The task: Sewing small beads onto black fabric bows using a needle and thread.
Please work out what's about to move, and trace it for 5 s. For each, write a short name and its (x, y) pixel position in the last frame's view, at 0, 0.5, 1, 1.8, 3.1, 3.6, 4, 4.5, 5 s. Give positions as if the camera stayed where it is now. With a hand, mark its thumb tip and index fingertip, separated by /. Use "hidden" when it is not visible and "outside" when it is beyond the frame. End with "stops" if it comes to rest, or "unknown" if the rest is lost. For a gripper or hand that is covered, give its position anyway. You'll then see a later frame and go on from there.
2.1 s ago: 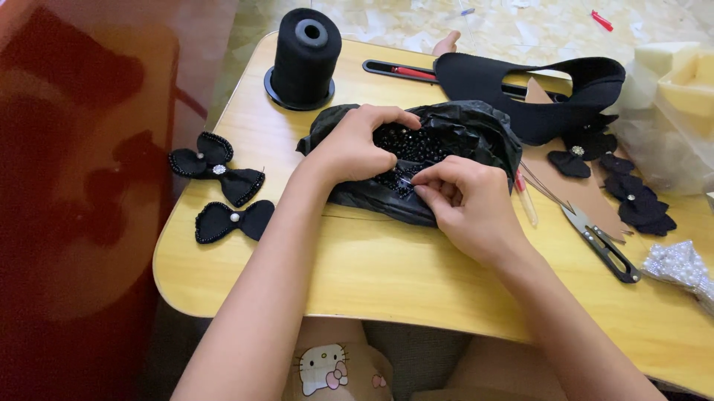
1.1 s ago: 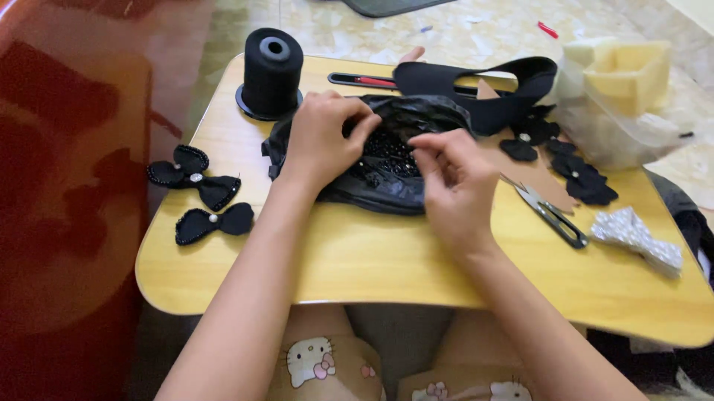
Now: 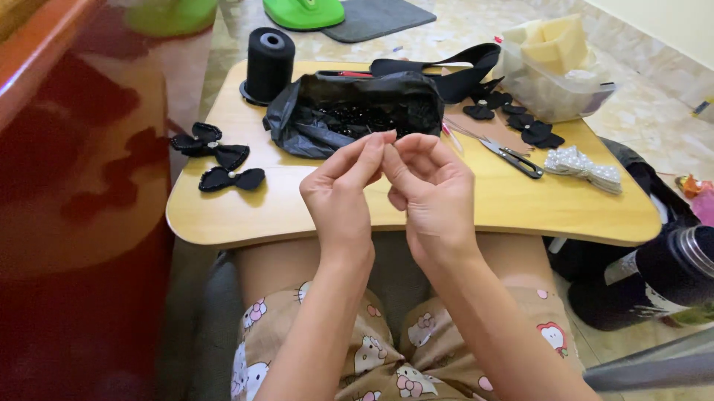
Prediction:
black fabric bow with pearl: (232, 178) (232, 178) (339, 185) (390, 213) (390, 213) (392, 221) (386, 216) (395, 223) (392, 221)
sewing needle with thread: (386, 138) (375, 160) (562, 124) (408, 146) (400, 183) (403, 196) stops
left hand: (384, 137)/(382, 131) (381, 178)/(380, 178) (339, 173)/(337, 179) (394, 197)/(389, 199) (391, 198)/(391, 210) (408, 230)/(413, 211) (391, 215)/(399, 201) (401, 211)/(405, 204) (399, 205)/(405, 201)
right hand: (386, 148)/(397, 144) (372, 162)/(376, 157) (571, 120)/(568, 131) (420, 159)/(407, 146) (405, 188)/(404, 196) (406, 195)/(406, 198) (415, 205)/(410, 200) (413, 201)/(410, 196) (412, 196)/(410, 191)

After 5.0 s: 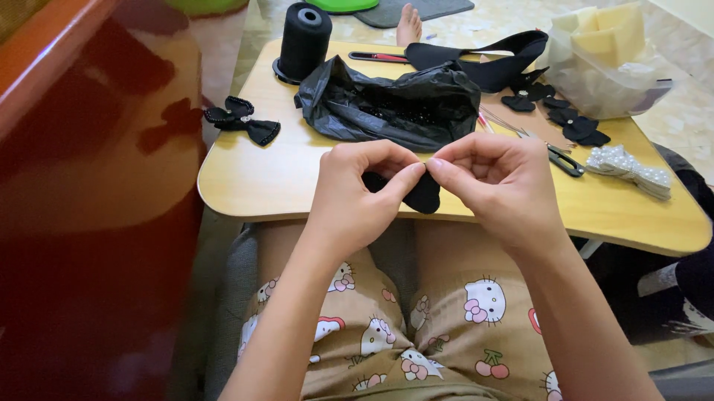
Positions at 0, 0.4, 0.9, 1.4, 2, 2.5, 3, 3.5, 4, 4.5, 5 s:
black fabric bow with pearl: (411, 189) (402, 190) (345, 165) (312, 158) (373, 174) (376, 176) (370, 178) (401, 175) (424, 176) (394, 184) (365, 182)
sewing needle with thread: (426, 163) (427, 165) (513, 128) (588, 115) (399, 147) (399, 153) (399, 154) (403, 159) (419, 136) (594, 103) (569, 112)
left hand: (420, 169)/(427, 165) (412, 168)/(416, 168) (347, 145)/(352, 154) (308, 139)/(315, 151) (387, 147)/(394, 146) (389, 147)/(397, 148) (389, 148)/(397, 152) (396, 157)/(402, 162) (422, 163)/(425, 162) (406, 164)/(410, 169) (378, 164)/(380, 171)
right hand: (434, 161)/(432, 155) (434, 160)/(433, 155) (519, 131)/(522, 136) (598, 109)/(591, 126) (407, 161)/(395, 152) (412, 169)/(399, 157) (411, 169)/(399, 157) (409, 164)/(402, 168) (421, 131)/(419, 138) (587, 98)/(590, 116) (558, 122)/(562, 133)

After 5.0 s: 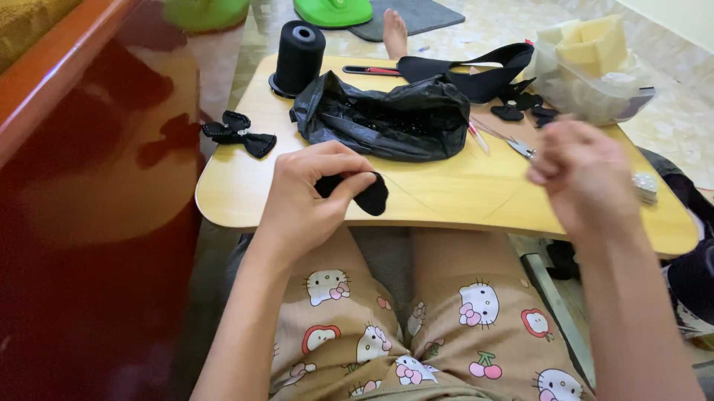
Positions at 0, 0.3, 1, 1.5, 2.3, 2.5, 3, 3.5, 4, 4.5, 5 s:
black fabric bow with pearl: (359, 190) (388, 207) (419, 181) (392, 162) (395, 158) (394, 156) (393, 157) (393, 157) (389, 155) (385, 156) (393, 165)
sewing needle with thread: (554, 121) (413, 188) (447, 157) (435, 170) (448, 154) (435, 163) (434, 168) (431, 171) (421, 165) (422, 164) (411, 178)
left hand: (372, 173)/(373, 179) (404, 191)/(407, 196) (397, 171)/(406, 180) (429, 167)/(421, 171) (427, 171)/(426, 180) (427, 169)/(427, 180) (426, 171)/(427, 180) (426, 172)/(427, 179) (422, 169)/(424, 179) (418, 169)/(421, 183) (424, 182)/(418, 193)
right hand: (545, 131)/(548, 141) (420, 179)/(414, 196) (452, 166)/(449, 178) (433, 168)/(436, 181) (452, 150)/(450, 148) (437, 157)/(438, 158) (437, 161)/(441, 161) (432, 165)/(437, 165) (422, 170)/(426, 160) (429, 167)/(425, 157) (412, 178)/(414, 181)

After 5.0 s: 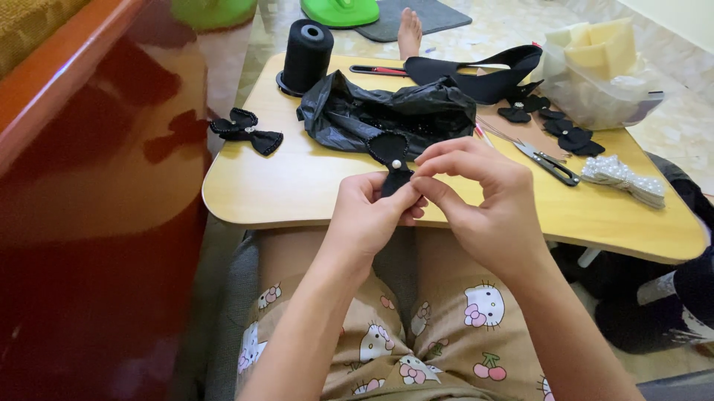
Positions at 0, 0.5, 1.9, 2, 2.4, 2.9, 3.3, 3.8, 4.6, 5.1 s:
black fabric bow with pearl: (395, 164) (317, 148) (363, 160) (370, 164) (382, 173) (383, 173) (390, 182) (387, 180) (365, 162) (283, 142)
sewing needle with thread: (413, 177) (545, 108) (444, 163) (425, 171) (408, 187) (408, 190) (412, 201) (413, 194) (399, 178) (572, 124)
left hand: (426, 181)/(420, 192) (323, 166)/(319, 176) (386, 178)/(390, 183) (393, 182)/(399, 187) (403, 191)/(407, 200) (404, 192)/(410, 203) (408, 203)/(414, 213) (405, 200)/(412, 209) (392, 176)/(394, 178) (313, 139)/(317, 146)
right hand: (414, 177)/(415, 180) (551, 106)/(546, 115) (452, 160)/(445, 160) (432, 167)/(427, 162) (417, 182)/(414, 179) (416, 185)/(415, 184) (420, 191)/(418, 191) (422, 188)/(416, 185) (407, 187)/(408, 183) (573, 127)/(553, 142)

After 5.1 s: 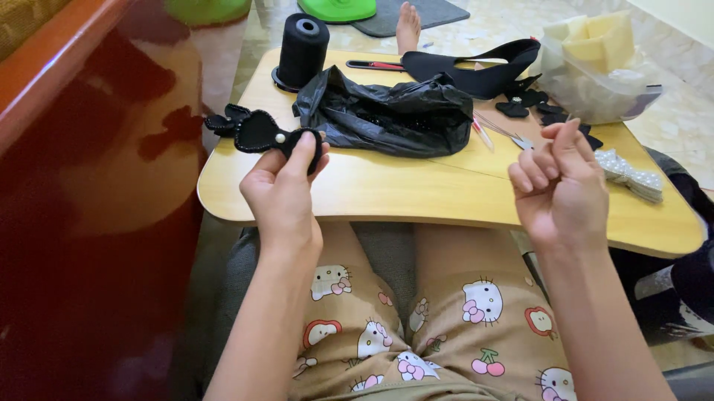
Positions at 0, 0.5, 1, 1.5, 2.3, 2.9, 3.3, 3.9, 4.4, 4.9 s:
black fabric bow with pearl: (279, 138) (315, 143) (381, 172) (394, 189) (384, 189) (400, 200) (395, 200) (384, 201) (308, 169) (282, 168)
sewing needle with thread: (569, 118) (485, 145) (419, 161) (420, 166) (421, 168) (438, 157) (444, 165) (433, 164) (475, 130) (437, 121)
left hand: (309, 135)/(313, 142) (346, 141)/(341, 148) (419, 166)/(399, 164) (423, 176)/(415, 159) (398, 164)/(400, 161) (414, 175)/(418, 176) (415, 176)/(421, 179) (397, 176)/(400, 176) (303, 151)/(298, 142) (384, 147)/(379, 146)
right hand: (570, 121)/(550, 136) (499, 137)/(485, 146) (423, 162)/(420, 160) (424, 170)/(424, 170) (424, 167)/(420, 183) (443, 149)/(438, 170) (451, 149)/(458, 181) (436, 150)/(440, 186) (487, 148)/(477, 133) (444, 131)/(437, 123)

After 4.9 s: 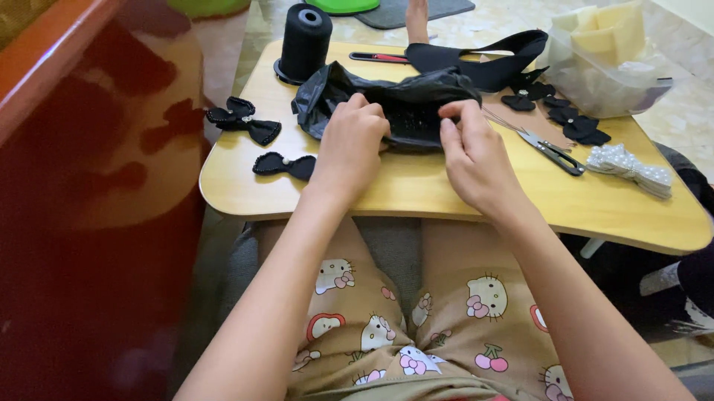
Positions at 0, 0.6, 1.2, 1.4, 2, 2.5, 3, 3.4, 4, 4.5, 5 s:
black plastic bag of beads: (389, 108) (383, 143) (388, 150) (388, 148) (386, 151) (388, 151) (386, 155) (383, 151) (391, 154) stops
sewing needle with thread: (442, 115) (433, 102) (420, 142) (420, 150) (451, 114) (479, 126) (432, 121) (429, 124) (441, 157) (433, 171) (431, 171)
left hand: (387, 141)/(383, 141) (408, 194)/(400, 193) (380, 138)/(386, 106) (377, 138)/(386, 106) (405, 167)/(391, 125) (404, 173)/(391, 126) (405, 175)/(393, 126) (414, 168)/(417, 119) (426, 174)/(423, 130) (429, 180)/(424, 130) (429, 180)/(424, 131)
right hand: (449, 125)/(442, 117) (439, 108)/(426, 110) (436, 135)/(421, 139) (427, 157)/(423, 155) (462, 118)/(465, 117) (482, 127)/(477, 129) (442, 121)/(439, 122) (437, 126)/(437, 125) (447, 158)/(445, 157) (444, 175)/(441, 168) (442, 177)/(438, 169)

